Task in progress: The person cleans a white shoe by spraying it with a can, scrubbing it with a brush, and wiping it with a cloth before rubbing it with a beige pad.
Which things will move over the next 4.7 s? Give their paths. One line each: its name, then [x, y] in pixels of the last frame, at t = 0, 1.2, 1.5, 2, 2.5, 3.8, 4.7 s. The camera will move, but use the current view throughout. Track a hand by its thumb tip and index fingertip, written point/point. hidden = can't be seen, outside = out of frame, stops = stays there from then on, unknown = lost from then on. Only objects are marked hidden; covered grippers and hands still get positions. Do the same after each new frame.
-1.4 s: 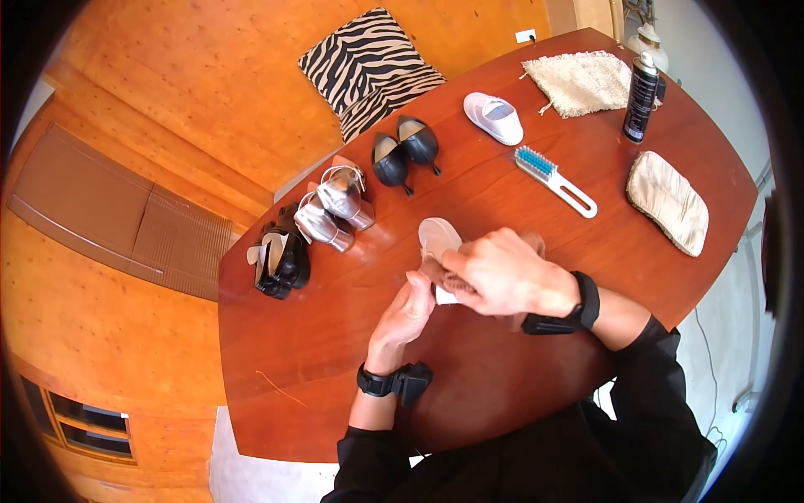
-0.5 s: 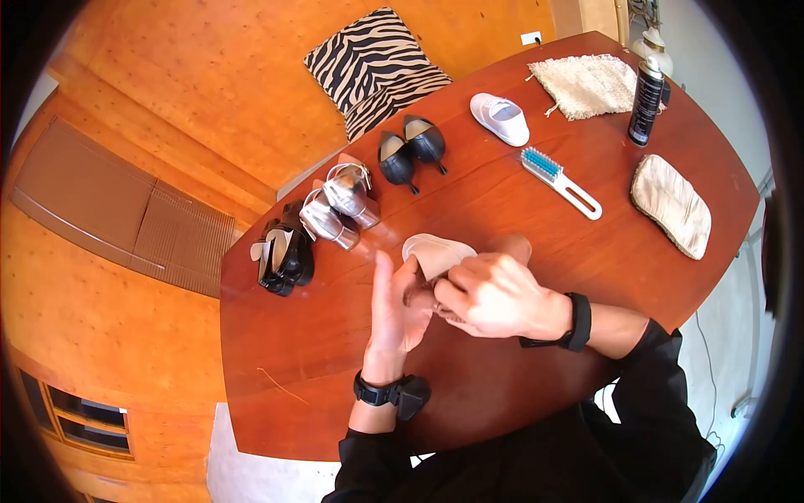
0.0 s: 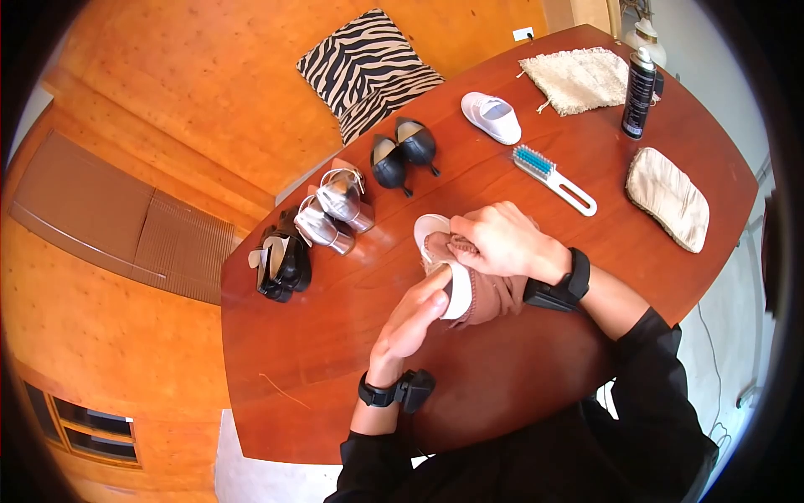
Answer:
brown cloth: [490, 289] [493, 283] [507, 212] [601, 135] [595, 182] [581, 184] [597, 182]
beige polishing pad: [667, 199] [667, 199] [667, 199] [667, 199] [667, 199] [667, 199] [683, 226]
white brush with blue bristles: [553, 179] [553, 179] [553, 179] [553, 179] [547, 179] [547, 151] [547, 151]
left hand: [435, 287]/[460, 267] [502, 343]/[469, 324] [489, 328]/[452, 323] [482, 312]/[448, 311] [482, 305]/[447, 315] [481, 302]/[446, 315] [478, 298]/[444, 297]
right hand: [458, 249]/[470, 239] [464, 241]/[479, 232] [495, 163]/[508, 154] [599, 70]/[617, 75] [577, 148]/[594, 147] [565, 135]/[577, 138] [659, 227]/[663, 202]

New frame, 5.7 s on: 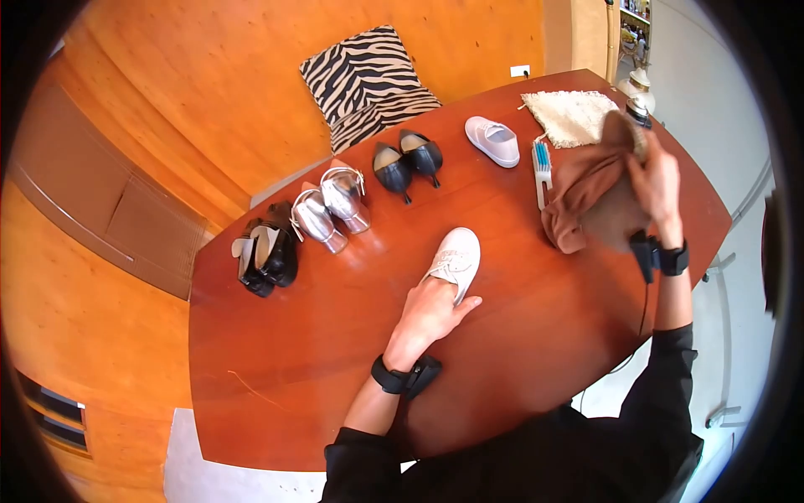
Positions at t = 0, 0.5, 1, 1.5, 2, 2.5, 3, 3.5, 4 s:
brown cloth: [580, 195] [587, 217] [567, 211] [583, 180] [603, 192] stops
beige polishing pad: [622, 182] [621, 185] [630, 216] [641, 208] [653, 188] [489, 239] [499, 228] [513, 231] [500, 222]
left hand: [477, 300]/[456, 294] [479, 300]/[450, 302] [479, 301]/[445, 303] [478, 302]/[445, 303] [478, 301]/[445, 302] [477, 300]/[457, 288] [476, 304]/[452, 295] [479, 306]/[451, 293] [487, 312]/[462, 277]
right hand: [631, 154]/[635, 131] [625, 195]/[628, 181] [585, 244]/[580, 209] [604, 195]/[612, 176] [666, 193]/[668, 185] [525, 254]/[525, 238] [489, 247]/[459, 220] [478, 253]/[462, 238] [477, 255]/[454, 234]

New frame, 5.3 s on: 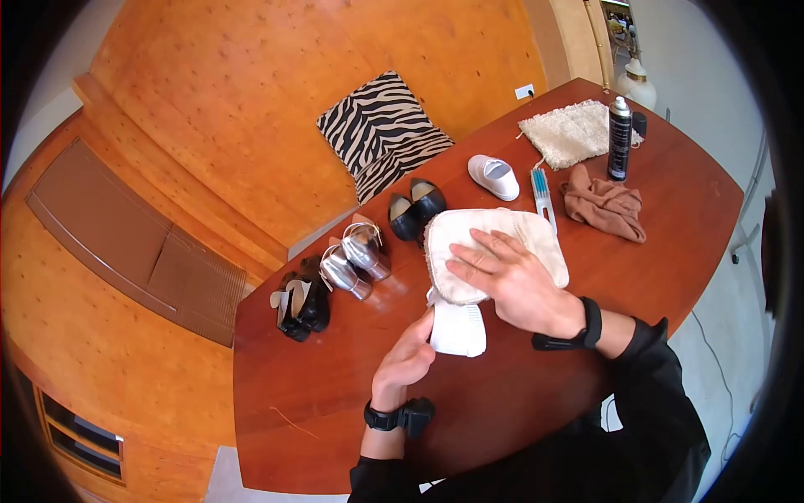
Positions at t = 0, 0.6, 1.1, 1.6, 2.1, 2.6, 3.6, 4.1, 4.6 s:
white lace-up sneaker: [456, 321] [457, 325] [453, 256] [454, 272] [454, 283] [464, 355] [467, 355] [467, 344] [459, 334]
beige polishing pad: [495, 254] [496, 261] [488, 301] [503, 293] [489, 317] [483, 304] [471, 311] [474, 294] [480, 280]
left hand: [419, 348]/[455, 299] [409, 350]/[460, 307] [405, 345]/[443, 305] [423, 314]/[462, 295] [411, 331]/[450, 316] [416, 327]/[461, 314] [423, 326]/[453, 316] [428, 324]/[457, 316] [422, 324]/[462, 321]
right hand: [495, 287]/[455, 267] [493, 292]/[454, 275] [482, 350]/[445, 338] [487, 335]/[463, 323] [476, 363]/[462, 353] [480, 338]/[451, 326] [478, 338]/[448, 336] [484, 319]/[448, 316] [492, 301]/[456, 301]

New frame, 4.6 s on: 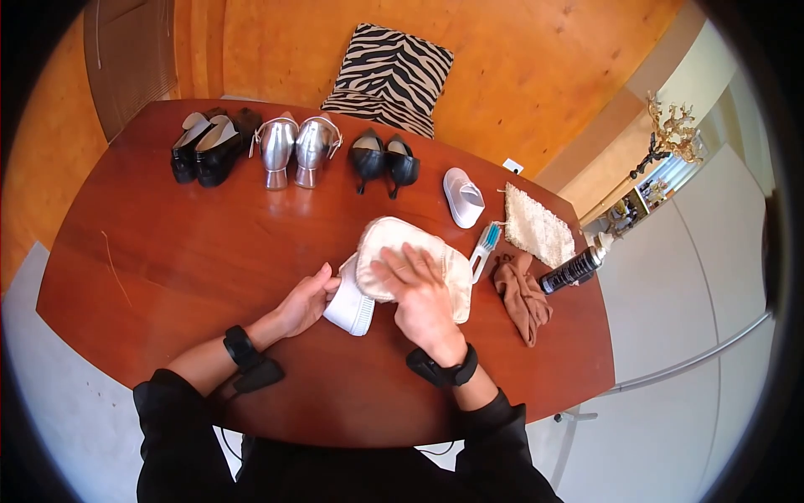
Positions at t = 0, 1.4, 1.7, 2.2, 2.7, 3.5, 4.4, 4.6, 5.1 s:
white lace-up sneaker: [350, 299] [341, 288] [341, 289] [330, 298] [335, 299] [320, 268] stops
beige polishing pad: [413, 269] [404, 279] [401, 272] [394, 285] [399, 280] [395, 299] [396, 280] [389, 286] [395, 282]
left hand: [325, 263]/[359, 289] [352, 323]/[345, 306] [352, 321]/[342, 307] [351, 321]/[338, 305] [352, 322]/[344, 303] [319, 275]/[299, 261] [337, 264]/[345, 276] [342, 274]/[341, 284] [346, 289]/[348, 283]
right hand: [406, 295]/[377, 269] [402, 307]/[371, 275] [403, 299]/[368, 267] [393, 315]/[359, 286] [394, 305]/[369, 274] [386, 321]/[356, 296] [391, 305]/[372, 272] [381, 311]/[359, 280] [384, 307]/[363, 274]

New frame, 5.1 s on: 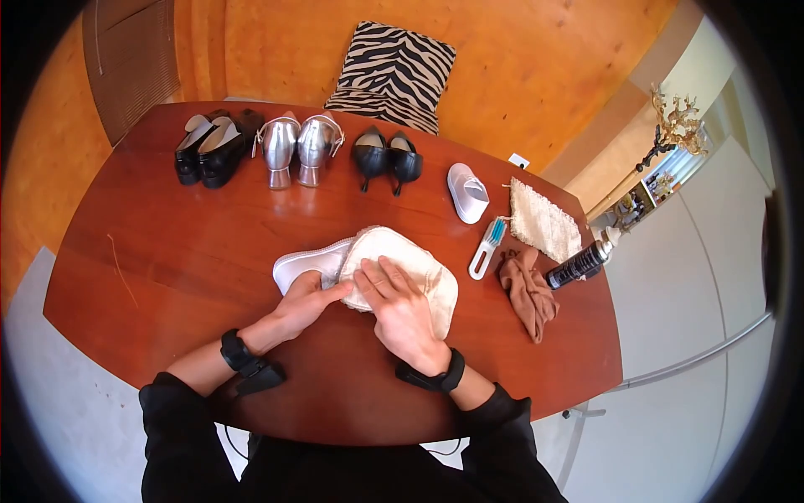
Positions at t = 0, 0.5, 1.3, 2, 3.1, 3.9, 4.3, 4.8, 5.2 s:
white lace-up sneaker: [323, 263] [324, 268] [317, 268] [325, 270] [315, 271] [330, 273] [321, 273] [322, 272] [337, 271]
beige polishing pad: [398, 279] [400, 273] [392, 271] [400, 270] [393, 283] [403, 271] [396, 276] [399, 276] [415, 272]
left hand: [349, 286]/[351, 280] [356, 303]/[358, 284] [359, 311]/[362, 287] [358, 313]/[360, 291] [362, 314]/[363, 294] [360, 316]/[353, 299] [361, 317]/[358, 300] [358, 320]/[357, 304] [358, 312]/[351, 306]
right hand: [387, 304]/[365, 272] [393, 298]/[370, 266] [382, 301]/[357, 273] [391, 299]/[365, 271] [381, 314]/[354, 284] [396, 297]/[372, 267] [391, 304]/[365, 275] [388, 306]/[361, 278] [407, 298]/[379, 268]

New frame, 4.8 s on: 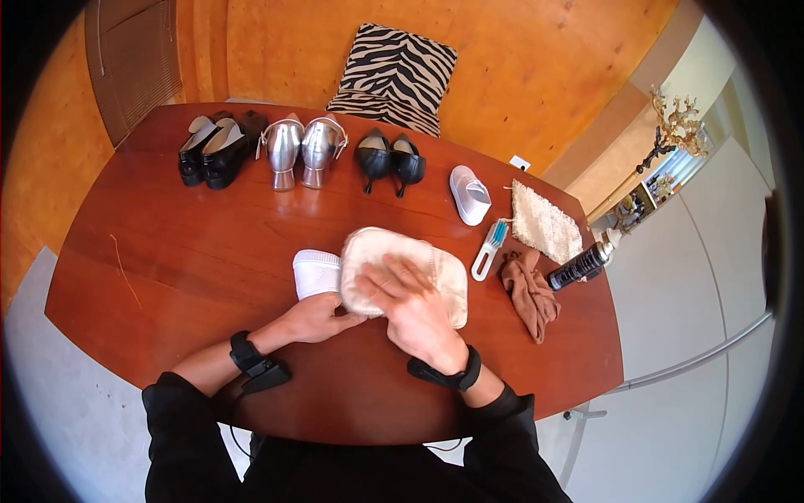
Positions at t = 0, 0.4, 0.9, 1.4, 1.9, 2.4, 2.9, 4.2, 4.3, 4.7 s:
white lace-up sneaker: [327, 273] [341, 272] [332, 247] [323, 272] hidden hidden hidden [401, 331] [366, 279] [401, 316]
beige polishing pad: [403, 277] [419, 273] [394, 265] [382, 282] [376, 292] [430, 291] [424, 278] [434, 291] [436, 309] [404, 268]
left hand: [362, 320]/[361, 305] [362, 313]/[355, 307] [369, 287]/[378, 260] [394, 302]/[399, 253] [377, 305]/[396, 265] [412, 327]/[426, 286] [408, 314]/[420, 279] [412, 339]/[422, 328] [409, 334]/[419, 325] [407, 339]/[421, 332]
right hand: [392, 307]/[365, 279] [411, 299]/[384, 269] [408, 301]/[377, 268] [404, 320]/[367, 292] [382, 335]/[345, 315] [418, 336]/[390, 307] [416, 322]/[395, 295] [446, 321]/[422, 297] [451, 330]/[424, 307] [431, 294]/[403, 273]

